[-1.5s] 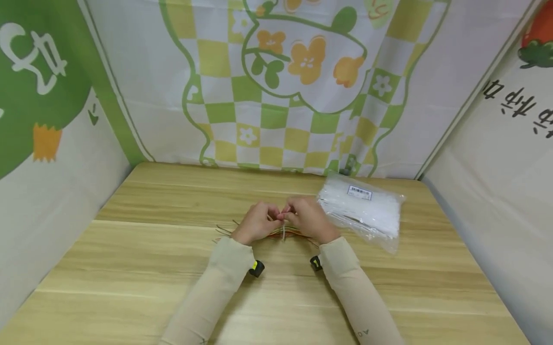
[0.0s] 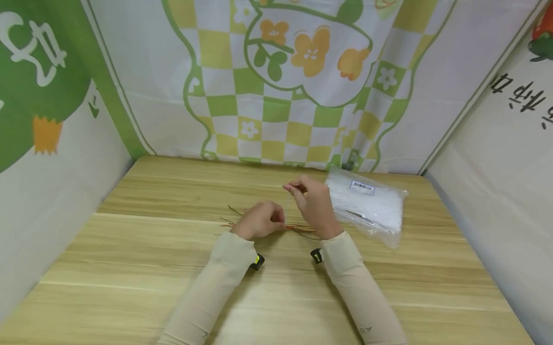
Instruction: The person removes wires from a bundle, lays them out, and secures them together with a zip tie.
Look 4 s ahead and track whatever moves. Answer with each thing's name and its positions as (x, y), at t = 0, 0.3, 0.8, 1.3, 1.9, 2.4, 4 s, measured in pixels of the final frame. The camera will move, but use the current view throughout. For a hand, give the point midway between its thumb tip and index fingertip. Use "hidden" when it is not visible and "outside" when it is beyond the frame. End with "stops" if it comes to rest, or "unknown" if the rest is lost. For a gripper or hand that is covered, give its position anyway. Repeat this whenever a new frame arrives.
white zip tie: (284, 206) (286, 194) (281, 190) (278, 193) (279, 196) (280, 202) hidden
right hand: (279, 188) (279, 183) (274, 217) (275, 220) (279, 219) (286, 221) unknown

